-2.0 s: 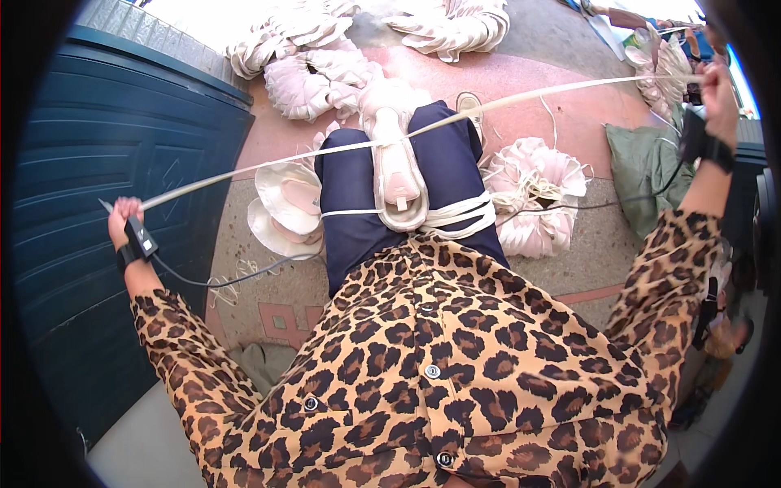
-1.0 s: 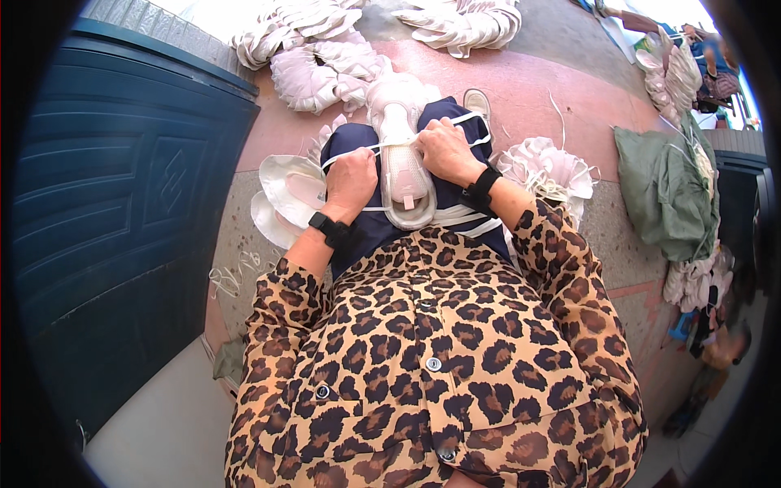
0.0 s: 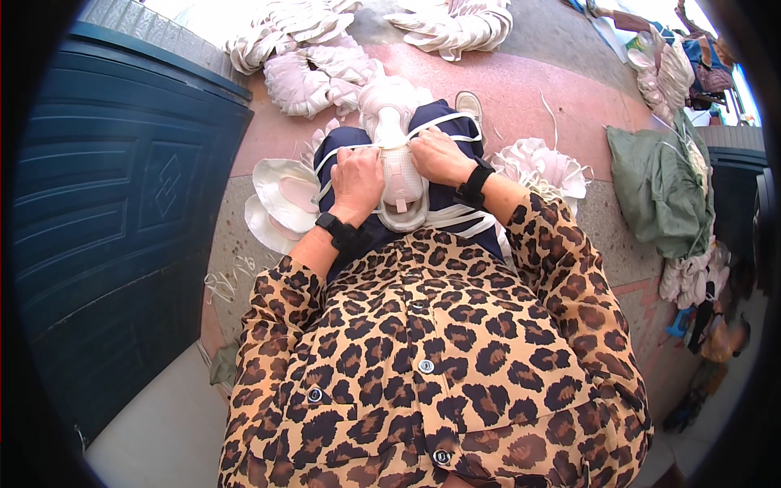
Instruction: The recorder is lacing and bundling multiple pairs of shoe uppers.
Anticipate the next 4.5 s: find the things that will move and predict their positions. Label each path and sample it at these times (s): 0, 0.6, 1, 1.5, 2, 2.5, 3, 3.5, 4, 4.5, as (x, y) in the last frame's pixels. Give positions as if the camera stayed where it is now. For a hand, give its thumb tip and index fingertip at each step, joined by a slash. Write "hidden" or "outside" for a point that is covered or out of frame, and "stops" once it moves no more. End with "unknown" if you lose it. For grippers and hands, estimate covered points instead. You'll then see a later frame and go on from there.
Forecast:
white flat shoelace: (394, 146) (402, 139) (403, 135) (417, 145) (413, 153) (411, 147) (416, 152) (396, 149) (409, 145) (409, 140)
left hand: (380, 158)/(375, 153) (397, 136)/(389, 135) (397, 132)/(395, 132) (410, 119)/(406, 115) (406, 190)/(404, 183) (396, 118)/(394, 119) (386, 124)/(393, 118) (378, 151)/(373, 156) (378, 138)/(377, 132) (240, 68)/(240, 82)

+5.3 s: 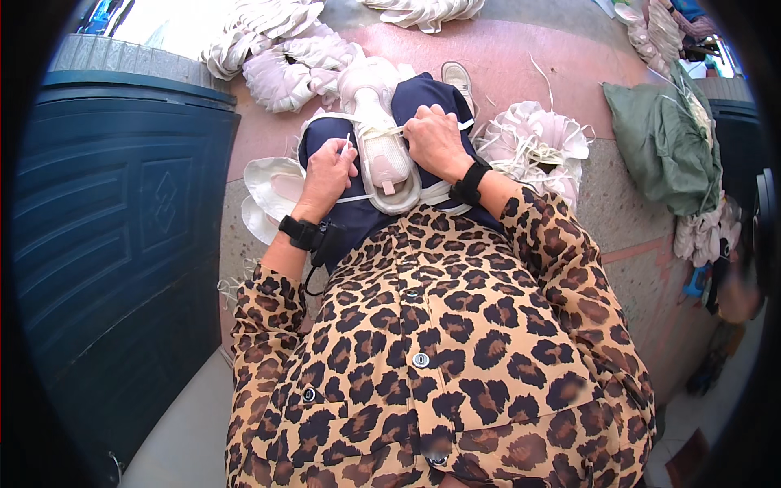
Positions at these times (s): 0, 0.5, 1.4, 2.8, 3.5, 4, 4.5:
white flat shoelace: (382, 132) (376, 134) (382, 135) (394, 143) (380, 138) (384, 135) (377, 138)
left hand: (354, 149)/(355, 149) (351, 154)/(352, 157) (367, 160)/(359, 153) (371, 133)/(366, 130) (368, 157)/(368, 151) (368, 118)/(367, 115) (368, 160)/(363, 162)

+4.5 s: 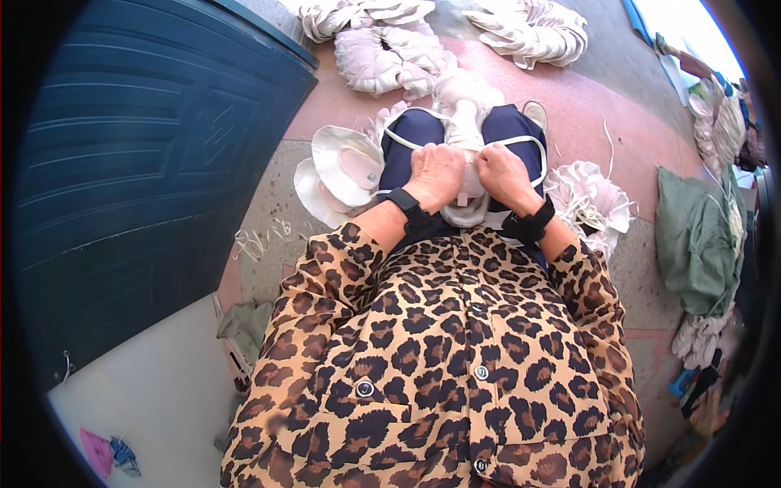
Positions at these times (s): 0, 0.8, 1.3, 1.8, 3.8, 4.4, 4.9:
left hand: (454, 165)/(448, 165) (442, 159)/(451, 151) (441, 159)/(449, 152) (449, 151)/(442, 149) (465, 146)/(464, 144) (276, 114)/(283, 121) (443, 120)/(433, 132)
right hand: (478, 159)/(481, 162) (476, 160)/(472, 148) (477, 152)/(475, 140) (475, 158)/(478, 143) (482, 157)/(487, 160) (624, 193)/(619, 183) (631, 192)/(629, 201)

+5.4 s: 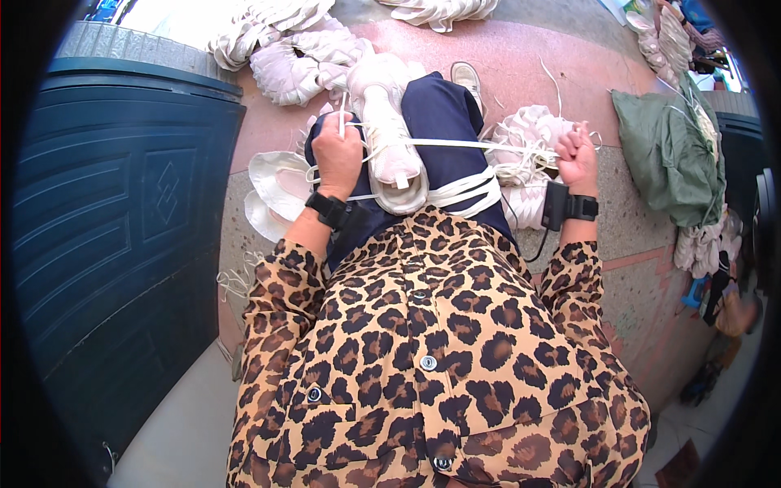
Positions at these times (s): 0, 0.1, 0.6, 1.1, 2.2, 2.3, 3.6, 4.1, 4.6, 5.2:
left hand: (351, 125)/(351, 120) (359, 128)/(359, 120) (378, 127)/(377, 120) (245, 125)/(247, 133) (400, 139)/(396, 138) (399, 129)/(396, 127) (313, 135)/(325, 137) (391, 151)/(384, 147) (361, 132)/(366, 135) (386, 151)/(378, 146)
right hand: (585, 122)/(579, 128) (601, 125)/(593, 129) (597, 131)/(589, 136) (641, 127)/(633, 133) (412, 131)/(414, 122) (411, 123)/(410, 116) (420, 135)/(428, 136) (438, 148)/(438, 138) (439, 144)/(439, 138) (469, 125)/(457, 116)

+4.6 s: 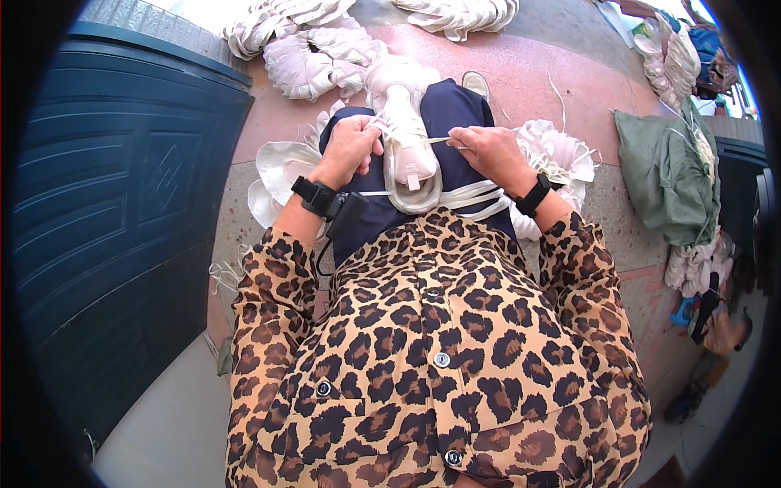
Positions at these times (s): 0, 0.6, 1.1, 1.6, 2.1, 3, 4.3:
white flat shoelace: (404, 137) (413, 137) (406, 138) (409, 139) (403, 138) (408, 140) (446, 138)
left hand: (380, 126)/(384, 131) (402, 148)/(394, 142) (186, 101)/(199, 98) (359, 145)/(366, 146) (376, 157)/(376, 160) (392, 160)/(382, 156) (436, 122)/(434, 122)
right hand: (455, 145)/(456, 140) (486, 129)/(476, 120) (532, 130)/(526, 136) (440, 144)/(443, 148) (433, 151)/(432, 148) (439, 151)/(432, 145) (642, 75)/(644, 68)

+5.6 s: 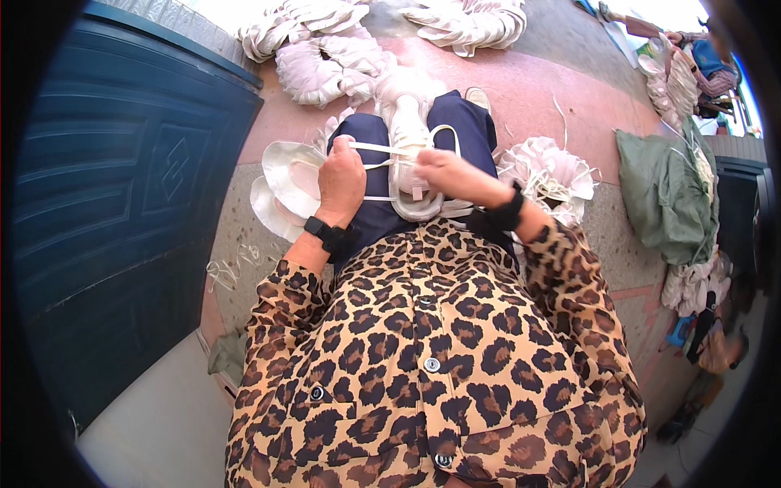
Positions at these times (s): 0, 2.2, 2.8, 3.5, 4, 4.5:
white flat shoelace: (404, 151) (404, 154) (412, 152) (415, 151) (415, 132) (412, 147)
left hand: (353, 148)/(349, 141) (370, 173)/(369, 173) (394, 170)/(389, 172) (398, 177)/(397, 172) (415, 117)/(412, 118) (277, 187)/(262, 182)
right hand: (422, 161)/(425, 168) (439, 167)/(439, 165) (438, 162)/(447, 161) (439, 168)/(435, 161) (423, 111)/(426, 113) (504, 134)/(502, 130)

